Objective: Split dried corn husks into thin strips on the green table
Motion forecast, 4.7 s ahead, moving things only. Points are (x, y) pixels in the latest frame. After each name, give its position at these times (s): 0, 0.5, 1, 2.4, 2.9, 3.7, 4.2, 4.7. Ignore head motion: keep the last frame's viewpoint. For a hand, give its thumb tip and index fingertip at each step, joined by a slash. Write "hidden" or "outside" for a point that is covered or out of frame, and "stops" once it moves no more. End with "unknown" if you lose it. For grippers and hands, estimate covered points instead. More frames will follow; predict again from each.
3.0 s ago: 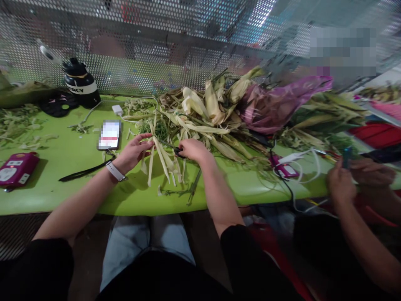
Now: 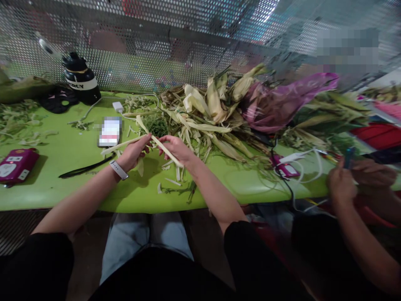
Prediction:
pale corn husk split into strips: (153, 138) (146, 132) (151, 136) (154, 142) (154, 144) (158, 143) (149, 142) (157, 140)
left hand: (152, 135)/(154, 141) (146, 129)/(147, 136) (153, 135)/(154, 138) (153, 141)/(154, 142) (154, 145)/(154, 146) (160, 145)/(160, 147) (150, 142)/(152, 143) (156, 145)/(157, 146)
right hand: (156, 146)/(157, 145) (160, 153)/(164, 150) (138, 160)/(140, 156) (160, 147)/(161, 144) (154, 143)/(150, 140) (161, 134)/(163, 142) (151, 159)/(145, 147) (161, 136)/(164, 138)

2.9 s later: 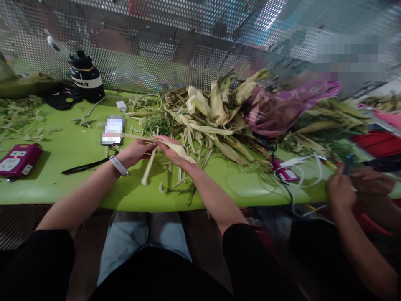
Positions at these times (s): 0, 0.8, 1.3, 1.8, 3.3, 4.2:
right hand: (157, 142)/(153, 139) (164, 134)/(166, 142) (153, 159)/(148, 146) (165, 136)/(167, 138) (160, 137)/(161, 141) (160, 135)/(164, 144)

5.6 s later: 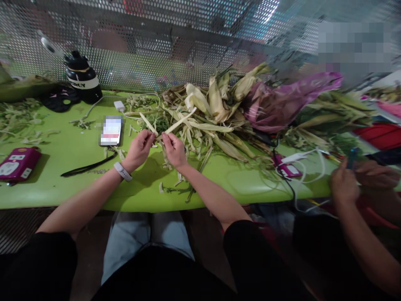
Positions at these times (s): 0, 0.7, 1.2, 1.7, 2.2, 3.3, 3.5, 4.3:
left hand: (156, 137)/(153, 142) (154, 136)/(152, 136) (158, 139)/(155, 137) (158, 138)/(157, 140) (159, 138)/(158, 141) (165, 152)/(160, 153) (164, 148)/(161, 151) (154, 135)/(154, 138)
right hand: (162, 134)/(167, 146) (161, 135)/(166, 147) (160, 135)/(164, 145) (160, 137)/(160, 140) (162, 132)/(164, 139) (157, 146)/(158, 148) (158, 143)/(158, 142) (166, 139)/(168, 141)

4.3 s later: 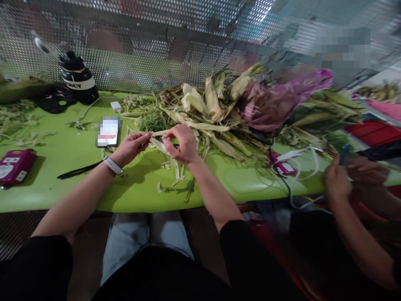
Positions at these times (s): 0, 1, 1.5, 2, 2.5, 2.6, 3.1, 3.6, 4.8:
left hand: (152, 135)/(151, 138) (151, 134)/(152, 135) (153, 137)/(149, 140) (157, 141)/(152, 147) (152, 135)/(148, 140) (148, 132)/(145, 138) (155, 140)/(150, 145) (158, 145)/(155, 148) (153, 135)/(151, 139)
right hand: (163, 139)/(165, 141) (156, 140)/(159, 135) (150, 149)/(150, 149) (161, 135)/(162, 138) (163, 132)/(167, 122) (173, 124)/(168, 120) (178, 123)/(171, 123) (165, 137)/(162, 138) (175, 125)/(174, 127)

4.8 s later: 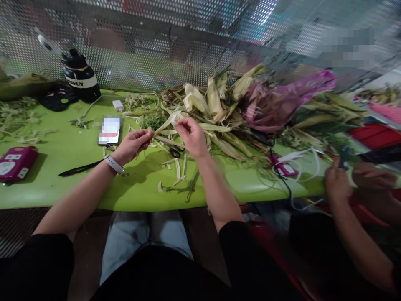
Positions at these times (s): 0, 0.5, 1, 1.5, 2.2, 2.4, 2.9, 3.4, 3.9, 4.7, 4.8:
pale corn husk split into strips: (159, 132) (159, 134) (162, 143) (160, 146) (161, 150) (161, 144) (158, 143) (158, 140) (160, 146) (161, 143) (161, 143)
left hand: (155, 134)/(153, 138) (155, 134)/(153, 138) (162, 148)/(159, 151) (163, 152)/(161, 153) (164, 154)/(161, 151) (161, 146)/(155, 141) (158, 139)/(154, 140) (151, 135)/(148, 138) (160, 147)/(160, 146) (155, 139)/(152, 143) (155, 140)/(152, 143)
right hand: (177, 124)/(177, 126) (176, 126)/(175, 128) (165, 139)/(164, 141) (163, 144)/(163, 145) (162, 148)/(159, 146) (163, 143)/(161, 141) (159, 143)/(161, 142) (166, 139)/(167, 141) (162, 147)/(162, 148) (172, 144)/(167, 145) (170, 144)/(165, 144)

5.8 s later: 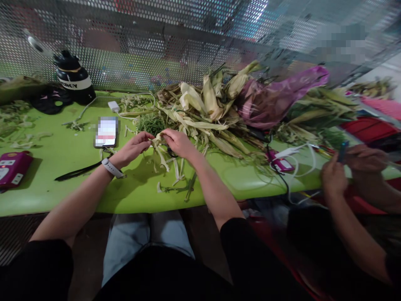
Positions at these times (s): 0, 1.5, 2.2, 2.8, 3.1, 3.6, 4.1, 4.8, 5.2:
pale corn husk split into strips: (157, 143) (155, 151) (157, 151) (159, 147) (162, 151) (156, 139) (155, 139) (153, 137) (153, 136)
left hand: (153, 143)/(155, 141) (153, 138)/(147, 148) (155, 149)/(158, 149) (159, 150)/(157, 156) (161, 154)/(160, 157) (155, 140)/(153, 140) (155, 140)/(156, 144) (153, 138)/(155, 140) (154, 138)/(154, 139)
right hand: (163, 137)/(158, 137) (158, 148)/(158, 147) (160, 149)/(158, 148) (163, 148)/(161, 145) (164, 145)/(163, 144) (157, 146)/(166, 149) (156, 149)/(160, 147) (155, 144)/(158, 141) (155, 143)/(158, 144)

